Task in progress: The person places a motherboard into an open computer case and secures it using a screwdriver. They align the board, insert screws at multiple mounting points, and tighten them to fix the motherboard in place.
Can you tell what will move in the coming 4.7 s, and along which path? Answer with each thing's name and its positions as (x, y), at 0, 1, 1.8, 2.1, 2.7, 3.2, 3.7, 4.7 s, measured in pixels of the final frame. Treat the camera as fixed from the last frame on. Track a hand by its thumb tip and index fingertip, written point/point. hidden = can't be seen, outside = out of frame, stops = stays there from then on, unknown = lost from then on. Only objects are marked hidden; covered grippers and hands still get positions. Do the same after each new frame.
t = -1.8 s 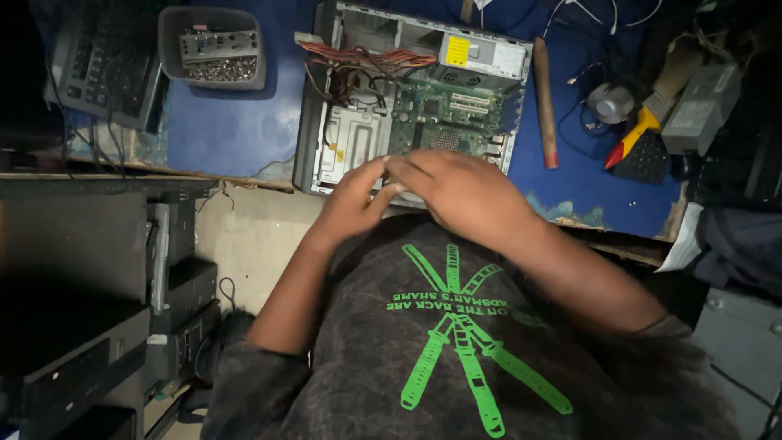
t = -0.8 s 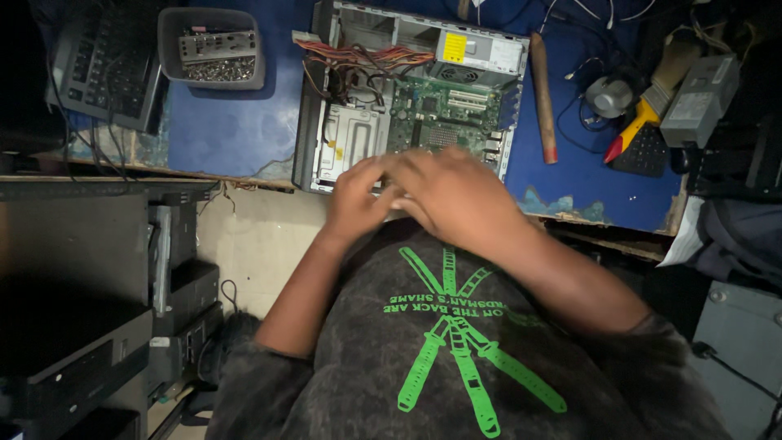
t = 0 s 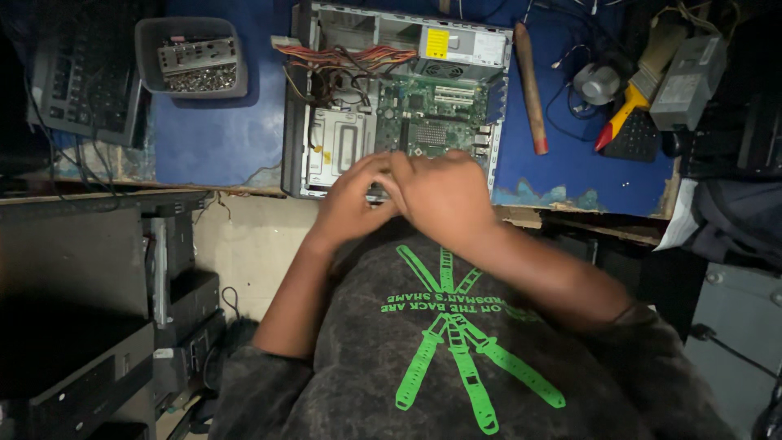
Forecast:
long yellow-handled screwdriver: hidden hidden (399, 188) (488, 166) (410, 158) (400, 176) (435, 185) (395, 180)
left hand: (396, 201)/(392, 165) (378, 186)/(386, 166) (393, 196)/(394, 172) (387, 163)/(397, 161) (413, 136)/(416, 147) (408, 152)/(409, 160) (475, 183)/(479, 169) (430, 177)/(430, 174)
right hand: (379, 181)/(403, 171) (379, 187)/(388, 172) (405, 200)/(412, 170) (508, 240)/(538, 224) (611, 187)/(623, 186) (620, 174)/(627, 181) (545, 176)/(544, 174) (435, 229)/(428, 219)

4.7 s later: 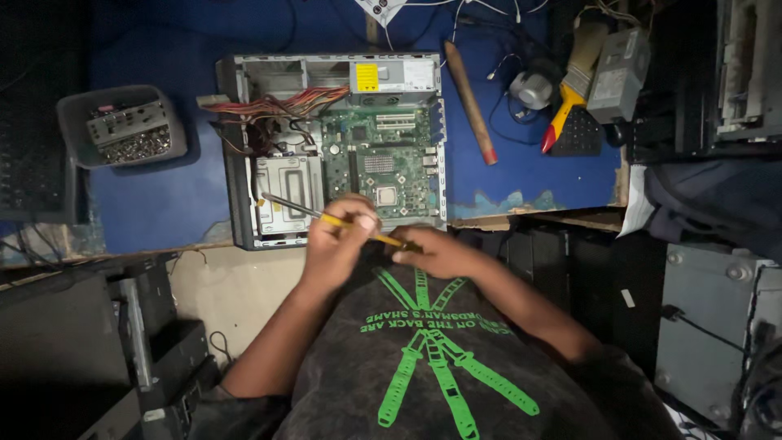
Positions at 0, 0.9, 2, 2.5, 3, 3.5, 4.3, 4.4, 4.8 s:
long yellow-handled screwdriver: (342, 224) (399, 221) (391, 216) (431, 193) (482, 197) (414, 140) (393, 103) (401, 105) (451, 114)
small silver screw: hidden (312, 173) (307, 167) (323, 144) (365, 153) hidden hidden hidden hidden
left hand: (371, 221)/(371, 217) (308, 175)/(315, 167) (301, 173)/(308, 167) (315, 149)/(323, 147) (347, 171)/(341, 157) (391, 163)/(398, 138) (372, 127)/(377, 111) (383, 129)/(389, 113) (438, 132)/(444, 120)
right hand: (393, 261)/(385, 252) (448, 262)/(439, 253) (444, 259)/(443, 248) (511, 234)/(530, 224) (565, 225)/(595, 224) (408, 147)/(431, 107) (375, 111)/(388, 71) (386, 107)/(401, 63) (440, 113)/(459, 76)

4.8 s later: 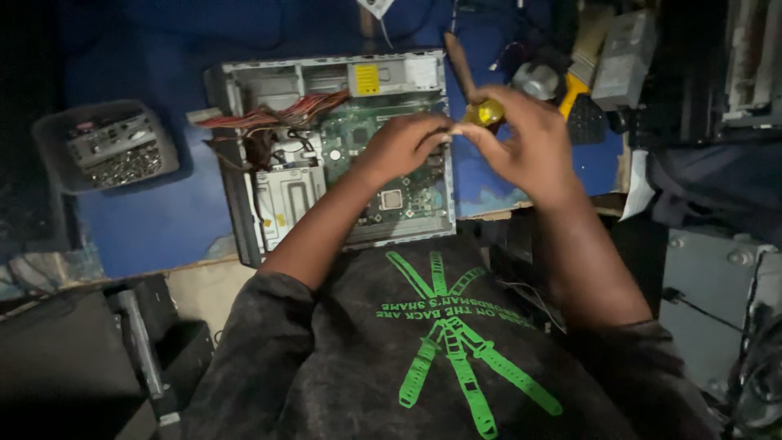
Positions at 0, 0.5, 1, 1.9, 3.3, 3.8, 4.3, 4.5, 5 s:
long yellow-handled screwdriver: (464, 123) (476, 119) (472, 118) (458, 129) (476, 133) (476, 125) (483, 123) (475, 119) (467, 118)
left hand: (447, 138)/(452, 125) (452, 135)/(457, 123) (450, 134)/(455, 124) (438, 140)/(453, 131) (475, 149)/(492, 118) (475, 143)/(488, 116) (479, 142)/(488, 125) (479, 137)/(488, 110) (485, 125)/(489, 106)
right hand: (457, 130)/(477, 91) (470, 124)/(491, 88) (469, 124)/(486, 87) (475, 143)/(475, 111) (480, 122)/(513, 128) (475, 126)/(503, 117) (470, 117)/(509, 121) (453, 197)/(477, 164) outside

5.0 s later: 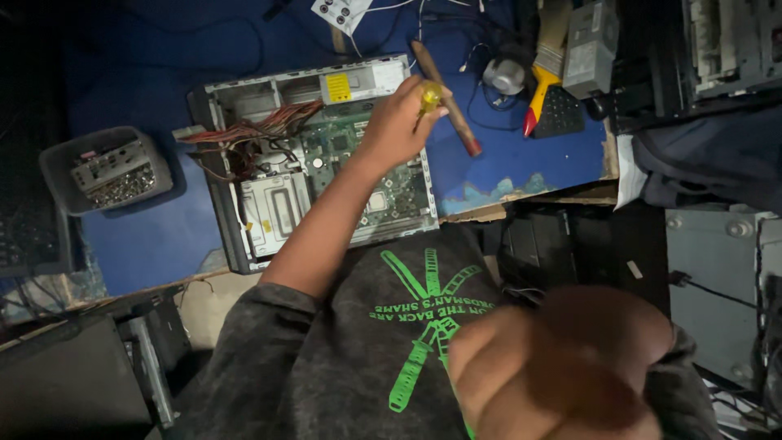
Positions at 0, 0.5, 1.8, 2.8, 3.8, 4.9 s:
long yellow-handled screwdriver: (425, 106) (432, 109) (433, 99) (332, 180) (383, 233) (338, 224)
left hand: (443, 110)/(444, 93) (450, 114)/(454, 96) (431, 115)/(434, 88) (345, 174)/(353, 180) (408, 223)/(406, 212) (353, 220)/(360, 216)
right hand: outside (503, 253)/(533, 281) (438, 105)/(448, 91) (500, 190)/(504, 185) (507, 170)/(507, 166) (393, 268)/(381, 253)

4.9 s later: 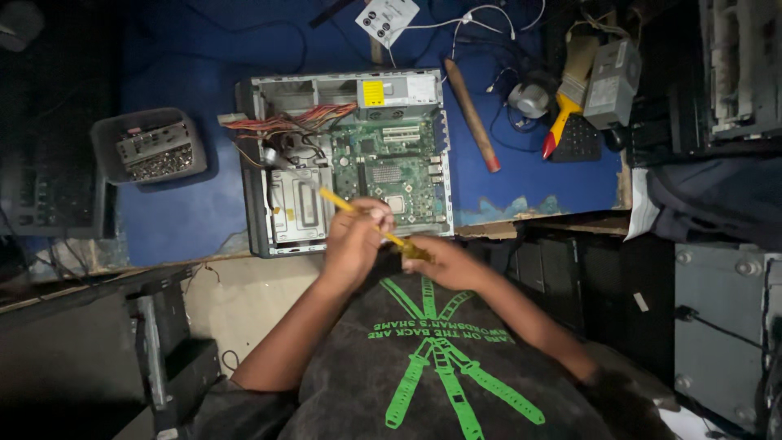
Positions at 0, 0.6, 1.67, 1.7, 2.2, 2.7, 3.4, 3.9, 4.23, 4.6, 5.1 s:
long yellow-handled screwdriver: (360, 218) (401, 235) (400, 229) (400, 229) (400, 234) (405, 223) (421, 231) (419, 229) (413, 225) (418, 210) (423, 176)
small silver screw: hidden (315, 197) (321, 186) (322, 185) (323, 194) (320, 182) (341, 203) (343, 199) (335, 189) (342, 166) hidden
left hand: (377, 214)/(383, 210) (288, 192)/(292, 186) (313, 190)/(317, 183) (313, 190)/(316, 183) (315, 194)/(315, 193) (315, 185)/(317, 176) (336, 205)/(337, 200) (341, 203)/(340, 198) (350, 202)/(348, 195) (372, 187)/(371, 180) (390, 161)/(393, 157)
right hand: (406, 267)/(395, 252) (452, 265)/(447, 268) (456, 268)/(452, 272) (456, 268)/(452, 272) (452, 269)/(457, 275) (468, 265)/(471, 251) (471, 258)/(475, 244) (470, 257)/(471, 243) (469, 256)/(470, 240) (473, 248)/(477, 230) (460, 202)/(463, 189)

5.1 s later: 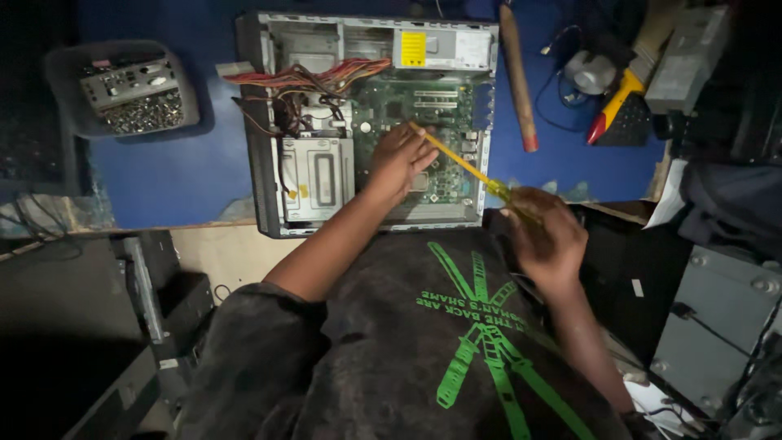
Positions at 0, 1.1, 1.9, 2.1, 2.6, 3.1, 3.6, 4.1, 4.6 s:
long yellow-handled screwdriver: (462, 164) (451, 136) (441, 44) (426, 56) (416, 73) (414, 68) (415, 72) (415, 78) (421, 74)
left hand: (420, 132)/(422, 125) (420, 111)/(425, 106) (432, 89)/(422, 44) (434, 64)/(418, 43) (439, 80)/(436, 63) (435, 71)/(434, 57) (436, 65)/(437, 36) (434, 81)/(439, 51) (442, 76)/(446, 31)
right hand: (509, 212)/(518, 202) (487, 175)/(490, 165) (424, 27)/(477, 39) (412, 29)/(465, 35) (412, 49)/(466, 50) (414, 44)/(468, 47) (432, 41)/(459, 36) (414, 49)/(452, 43) (445, 52)/(457, 40)

